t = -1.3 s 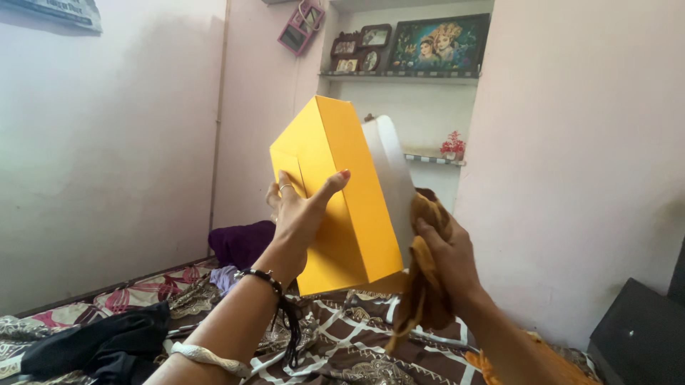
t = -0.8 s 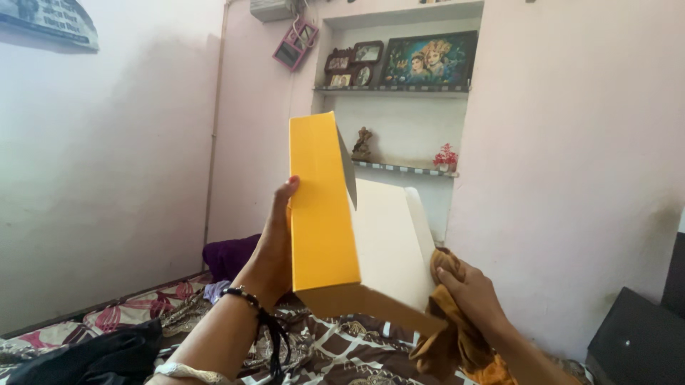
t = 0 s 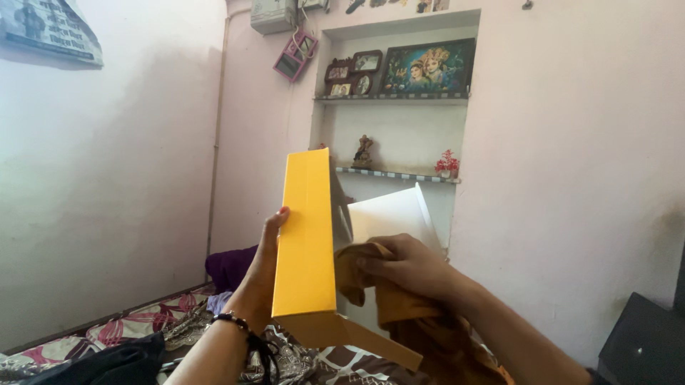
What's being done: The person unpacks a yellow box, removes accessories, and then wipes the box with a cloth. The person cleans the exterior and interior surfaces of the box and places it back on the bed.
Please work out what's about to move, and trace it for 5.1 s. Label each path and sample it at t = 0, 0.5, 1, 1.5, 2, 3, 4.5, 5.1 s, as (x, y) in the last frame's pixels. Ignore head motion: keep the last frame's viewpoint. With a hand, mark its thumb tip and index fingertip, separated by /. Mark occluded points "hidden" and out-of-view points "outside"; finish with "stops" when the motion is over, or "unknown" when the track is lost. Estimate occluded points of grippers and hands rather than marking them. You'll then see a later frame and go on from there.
yellow cardboard box: (326, 251) (315, 254) (318, 264) (339, 277) (339, 258) (332, 254) (336, 264) (303, 240)
mustard brown cloth: (407, 305) (441, 325) (375, 254) (378, 214) (337, 271) (309, 303) (352, 308) (381, 303)
left hand: (282, 211)/(310, 220) (270, 210)/(297, 218) (279, 219)/(309, 226) (300, 219)/(325, 233) (279, 208)/(309, 221) (271, 202)/(294, 210) (308, 223)/(330, 228) (241, 188)/(268, 185)
right hand: (361, 265)/(362, 266) (397, 308)/(386, 307) (391, 199)/(379, 203) (354, 208)/(391, 159) (299, 286)/(290, 218) (289, 323)/(265, 249) (326, 307)/(329, 274) (379, 355)/(379, 318)

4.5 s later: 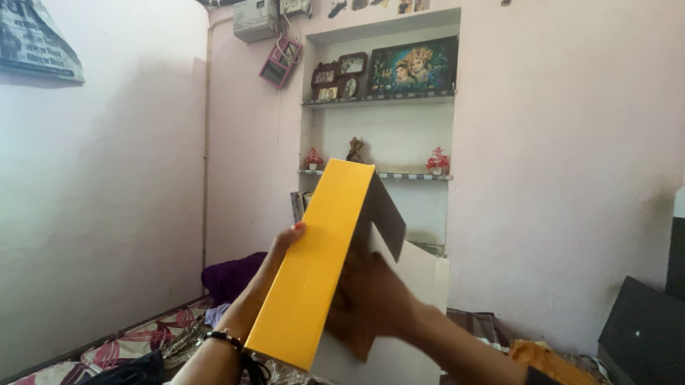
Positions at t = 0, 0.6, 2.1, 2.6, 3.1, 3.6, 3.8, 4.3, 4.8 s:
yellow cardboard box: (334, 267) (299, 246) outside outside outside outside outside outside outside
mustard brown cloth: (353, 310) (382, 302) outside outside outside outside outside outside outside
left hand: (302, 228)/(325, 231) (231, 197)/(259, 192) outside outside outside outside outside outside outside
right hand: (327, 312)/(327, 278) (383, 356)/(381, 318) outside outside outside outside outside outside outside

